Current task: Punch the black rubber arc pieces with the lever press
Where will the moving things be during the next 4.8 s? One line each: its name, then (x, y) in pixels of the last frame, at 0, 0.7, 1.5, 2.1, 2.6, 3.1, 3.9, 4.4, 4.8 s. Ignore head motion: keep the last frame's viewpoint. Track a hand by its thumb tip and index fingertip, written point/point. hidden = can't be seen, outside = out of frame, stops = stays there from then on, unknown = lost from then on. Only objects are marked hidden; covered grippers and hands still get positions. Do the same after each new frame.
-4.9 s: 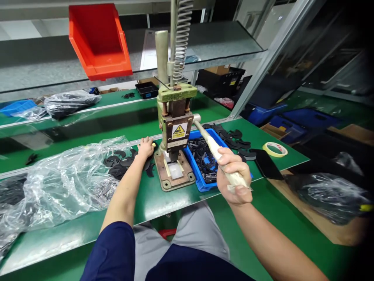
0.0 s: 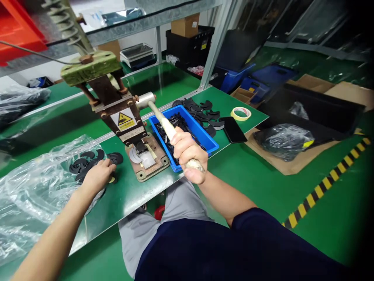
tape-wrapped press lever: hidden (174, 130) (175, 129) (175, 128) (175, 127) (174, 72) stops
black rubber arc piece: (116, 158) (140, 156) (139, 158) (139, 157) (138, 156) (128, 175) (136, 186) (146, 205) (147, 214)
left hand: (109, 174)/(112, 174) (140, 154)/(133, 152) (137, 155)/(135, 155) unknown

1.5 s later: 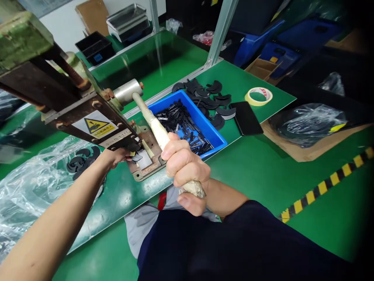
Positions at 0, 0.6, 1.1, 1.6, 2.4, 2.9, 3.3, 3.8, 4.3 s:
tape-wrapped press lever: (162, 139) (164, 135) (165, 131) (144, 56) stops
black rubber arc piece: (134, 157) (133, 157) (132, 156) (119, 182) (128, 195) (138, 217) (140, 227) (118, 200) (20, 212)

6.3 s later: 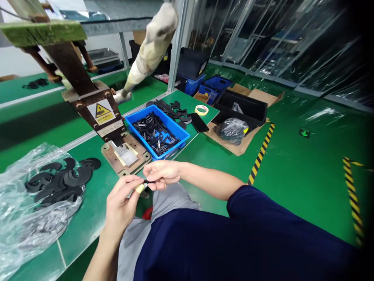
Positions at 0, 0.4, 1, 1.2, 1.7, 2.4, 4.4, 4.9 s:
tape-wrapped press lever: (146, 61) (146, 61) (146, 61) (146, 61) (146, 61) (146, 61) (149, 120) (151, 118)
small black plastic clip: (147, 182) (144, 186) (143, 188) (143, 187) (144, 184) (131, 168) hidden hidden
black rubber arc piece: hidden hidden hidden hidden hidden hidden (88, 163) (113, 149)
left hand: (140, 187)/(143, 181) (134, 195)/(137, 190) (136, 194)/(138, 190) (137, 194)/(138, 190) (139, 193)/(141, 188) (127, 173)/(130, 169) (82, 168)/(89, 165) (118, 152)/(111, 155)
right hand: (143, 180)/(147, 179) (145, 192)/(143, 186) (145, 189)/(143, 186) (145, 188)/(143, 186) (144, 187)/(143, 184) (152, 165)/(151, 172) (167, 153)/(161, 144) (169, 152)/(161, 142)

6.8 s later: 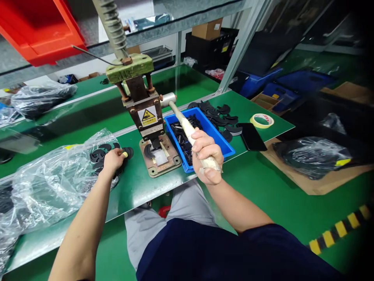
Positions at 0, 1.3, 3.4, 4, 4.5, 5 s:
tape-wrapped press lever: (190, 131) (191, 134) (198, 127) (194, 133) (195, 130) (207, 73)
black rubber arc piece: (127, 152) (137, 161) hidden (154, 153) (152, 154) (143, 164)
left hand: (124, 155)/(122, 153) (131, 164)/(136, 159) unknown
right hand: (202, 171)/(199, 161) (201, 173)/(198, 160) (205, 173)/(204, 160) (198, 177)/(200, 162) (217, 174)/(205, 149) (161, 151)/(161, 152)

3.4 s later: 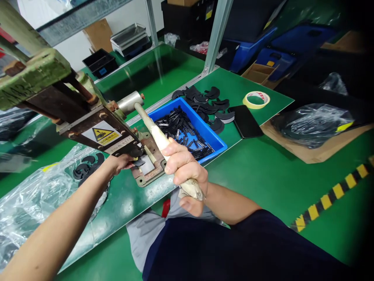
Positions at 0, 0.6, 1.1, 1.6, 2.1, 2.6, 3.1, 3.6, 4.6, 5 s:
tape-wrapped press lever: (163, 143) (163, 146) (151, 156) (131, 76) stops
black rubber arc piece: hidden (138, 161) (135, 163) (122, 181) (129, 212) (133, 224) (132, 226) (132, 242) (130, 202) (135, 204)
right hand: (178, 205)/(175, 187) (174, 205)/(176, 180) (185, 223)/(169, 181) (135, 167)/(138, 166) (130, 222)/(138, 218) (133, 218)/(132, 210) (130, 224)/(128, 221) (130, 235)/(132, 233) (128, 204)/(137, 200) (133, 208)/(140, 195)

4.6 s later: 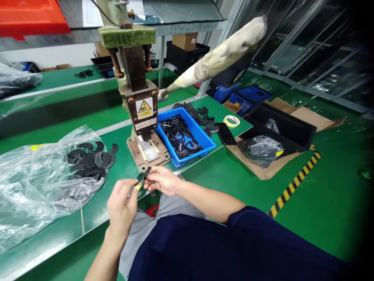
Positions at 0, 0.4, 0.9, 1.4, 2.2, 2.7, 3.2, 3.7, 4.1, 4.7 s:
black rubber arc piece: (143, 176) (148, 178) (144, 175) (127, 167) hidden hidden hidden hidden hidden hidden
small black plastic clip: hidden hidden hidden hidden hidden hidden hidden hidden (171, 154) (159, 174)
left hand: (136, 185)/(138, 183) (139, 190)/(145, 186) (136, 178)/(135, 175) (124, 168)/(119, 169) (12, 146)/(7, 144) (103, 167)/(101, 162) (132, 181)/(128, 175) (146, 177)/(144, 172) (159, 177)/(157, 169) (158, 177)/(154, 174)
right hand: (145, 175)/(147, 178) (148, 180)/(149, 175) (147, 176)/(150, 172) (144, 175)/(140, 168) (142, 188)/(145, 193) (166, 143)/(165, 140) (175, 149)/(175, 143) (178, 145)/(179, 141) (174, 146)/(173, 148) (162, 176)/(161, 171)

